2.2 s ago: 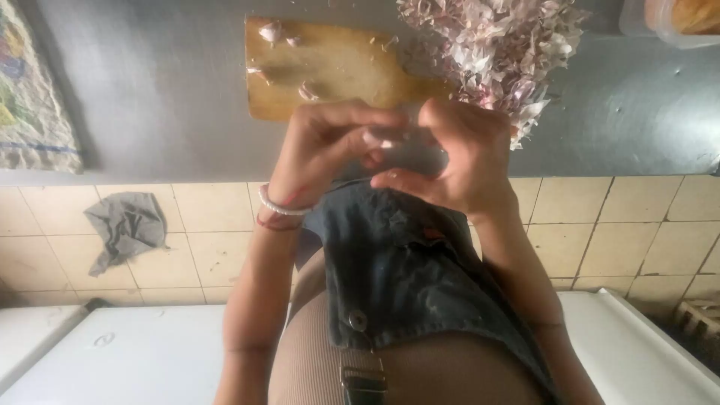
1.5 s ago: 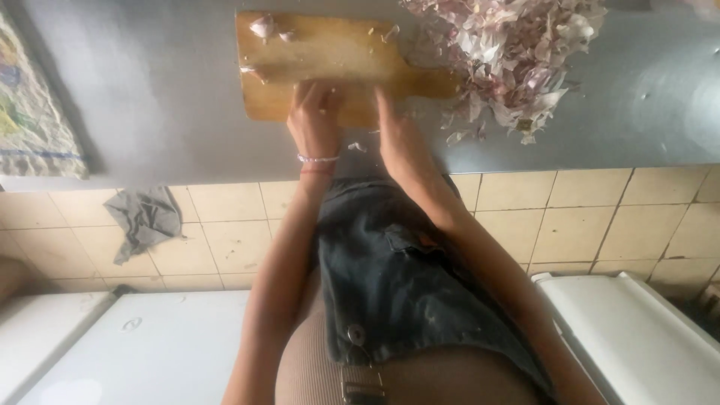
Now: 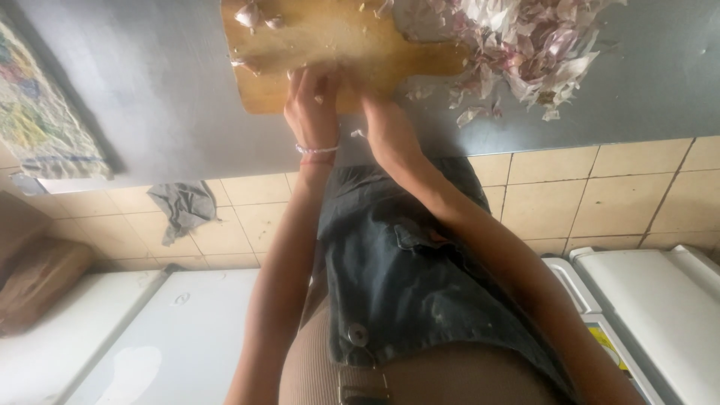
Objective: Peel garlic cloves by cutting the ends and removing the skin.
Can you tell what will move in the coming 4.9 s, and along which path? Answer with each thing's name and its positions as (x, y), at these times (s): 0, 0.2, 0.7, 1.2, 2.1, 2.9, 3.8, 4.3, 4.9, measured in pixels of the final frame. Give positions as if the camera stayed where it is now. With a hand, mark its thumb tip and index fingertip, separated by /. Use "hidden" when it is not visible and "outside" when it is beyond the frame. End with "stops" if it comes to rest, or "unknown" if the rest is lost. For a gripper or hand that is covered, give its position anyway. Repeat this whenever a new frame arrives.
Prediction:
orange-handled knife: (344, 72) (343, 76) (342, 73) (341, 73) (333, 67) (463, 41) (408, 141) (423, 140) (535, 69)
garlic clove: hidden hidden hidden hidden (313, 47) (325, 73) (373, 160) (370, 133) (294, 83)
left hand: (336, 74)/(334, 70) (337, 73)/(333, 71) (337, 77)/(337, 69) (328, 67)/(323, 68) (311, 50)/(307, 39) (320, 76)/(325, 65) (366, 153)/(381, 144) (354, 128)/(371, 105) (292, 109)/(259, 44)
right hand: (366, 114)/(353, 71) (368, 117)/(354, 70) (365, 100)/(357, 82) (368, 105)/(364, 109) (353, 69)/(331, 70) (480, 66)/(468, 44) (367, 170)/(416, 155) (359, 184)/(412, 158) (524, 76)/(529, 52)

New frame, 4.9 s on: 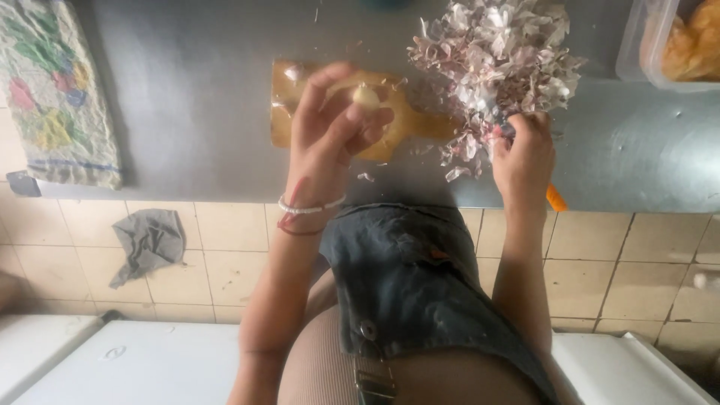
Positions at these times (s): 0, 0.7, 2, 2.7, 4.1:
orange-handled knife: (512, 135) (421, 133) (459, 147) (469, 148) (532, 102)
garlic clove: (366, 98) (394, 131) (395, 127) (407, 136) (359, 114)
left hand: (362, 113)/(348, 71) (393, 145)/(394, 115) (407, 136)/(386, 116) (395, 122)/(417, 135) (345, 109)/(359, 81)
right hand: (504, 139)/(508, 123) (382, 137)/(404, 134) (401, 140)/(399, 147) (420, 152)/(416, 172) (515, 115)/(533, 91)

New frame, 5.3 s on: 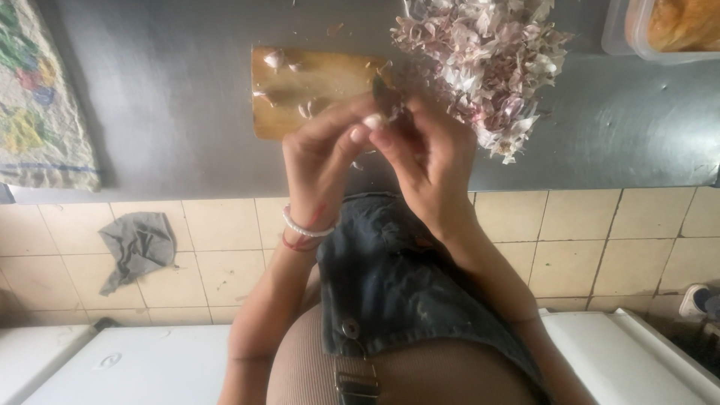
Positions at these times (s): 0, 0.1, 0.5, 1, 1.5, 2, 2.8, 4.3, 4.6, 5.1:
orange-handled knife: (391, 107) (390, 107) (395, 117) (383, 122) (397, 153) (478, 91) (386, 114) (388, 133) (416, 138) (446, 102)
garlic clove: (375, 120) (380, 122) (377, 123) (373, 126) (369, 128) (316, 107) (367, 118) (374, 120) (351, 114) (318, 105)
left hand: (371, 133)/(370, 103) (377, 134)/(377, 106) (376, 136)/(384, 120) (377, 130)/(381, 116) (364, 142)/(369, 113) (303, 111)/(313, 85) (356, 129)/(355, 109) (368, 128)/(364, 111) (360, 143)/(358, 132) (305, 109)/(317, 81)
right hand: (372, 120)/(370, 105) (373, 122)/(370, 107) (377, 131)/(380, 117) (371, 128)/(379, 117) (356, 146)/(368, 115) (468, 100)/(474, 107) (362, 121)/(379, 94) (353, 140)/(387, 136) (346, 168)/(385, 139) (407, 75)/(421, 95)

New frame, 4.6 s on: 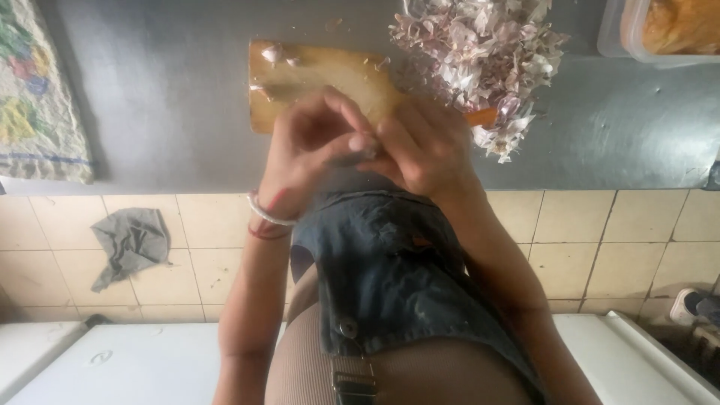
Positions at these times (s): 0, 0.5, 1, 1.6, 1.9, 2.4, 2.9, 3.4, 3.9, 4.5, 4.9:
orange-handled knife: (422, 137) (451, 103) (514, 108) (514, 147) (474, 132) (381, 120) (442, 115) (387, 75) (371, 83) (353, 102) (370, 85)
garlic clove: (360, 110) (326, 101) (317, 70) hidden hidden hidden hidden hidden hidden hidden hidden
garlic clove: (309, 98) (309, 98) (309, 98) (309, 98) (309, 98) (274, 91) (293, 98) (308, 102) (315, 105) stops
left hand: (368, 140)/(365, 129) (313, 104)/(325, 77) (320, 79)/(310, 48) outside (276, 1)/outside (317, 91)/(315, 88) (317, 101)/(318, 102) (315, 109)/(318, 105) (297, 106)/(300, 102) stops
right hand: (352, 164)/(390, 137) (414, 76)/(426, 95) (490, 95)/(507, 96) (493, 149)/(514, 130) (470, 149)/(473, 130) (392, 144)/(382, 113) (443, 131)/(441, 98) (397, 83)/(384, 50) (376, 93)/(368, 61) (373, 135)/(351, 101) (382, 105)/(369, 70)

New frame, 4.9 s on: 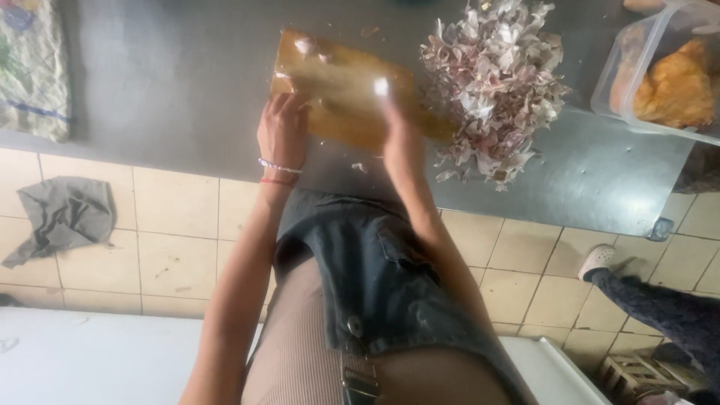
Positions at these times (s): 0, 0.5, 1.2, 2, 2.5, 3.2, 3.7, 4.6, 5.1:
orange-handled knife: (385, 99) (419, 142) (411, 156) (431, 143) (441, 197) (431, 193) (416, 203) (433, 144) (442, 156)
garlic clove: (305, 45) (299, 45) (346, 82) (432, 148) (437, 202) (432, 183) (414, 137) (422, 141) (434, 159)
left hand: (308, 107)/(310, 98) (304, 44)/(307, 41) (380, 126)/(381, 118) (418, 157)/(415, 147) (425, 207)/(432, 184) (425, 187)/(425, 170) (396, 139)/(403, 117) (417, 151)/(408, 129) (422, 168)/(413, 144)
right hand: (393, 121)/(387, 85) (425, 165)/(420, 123) (413, 171)/(410, 154) (437, 162)/(428, 161) (418, 207)/(431, 204) (414, 192)/(416, 185) (381, 204)/(403, 207) (417, 151)/(428, 145) (426, 167)/(434, 152)

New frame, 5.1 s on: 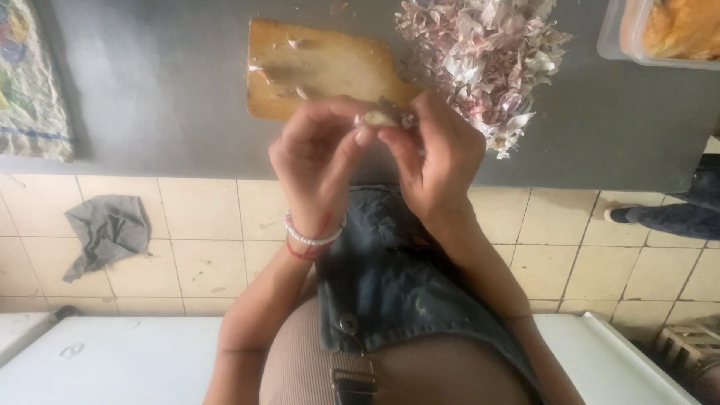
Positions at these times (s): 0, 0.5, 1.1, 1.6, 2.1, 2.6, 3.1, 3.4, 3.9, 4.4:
orange-handled knife: (402, 117) (404, 121) (402, 124) (407, 161) (490, 88) (455, 117) (396, 132) (395, 131) (451, 133) (403, 135)
garlic clove: (376, 118) (376, 123) (372, 131) (346, 117) (321, 103) (359, 111) (378, 120) (381, 117) (388, 146) (379, 128)
left hand: (378, 132)/(363, 107) (381, 133)/(365, 112) (395, 146)/(383, 116) (361, 116)/(366, 94) (344, 117)/(317, 72) (359, 132)/(353, 91) (374, 145)/(378, 109) (382, 141)/(375, 101) (383, 150)/(393, 134) (393, 137)/(378, 113)
right hand: (380, 130)/(398, 115) (382, 126)/(395, 123) (393, 131)/(390, 136) (410, 164)/(414, 176) (470, 106)/(480, 108) (432, 137)/(443, 146) (370, 140)/(399, 141) (377, 141)/(410, 146) (383, 161)/(424, 144) (387, 140)/(380, 143)

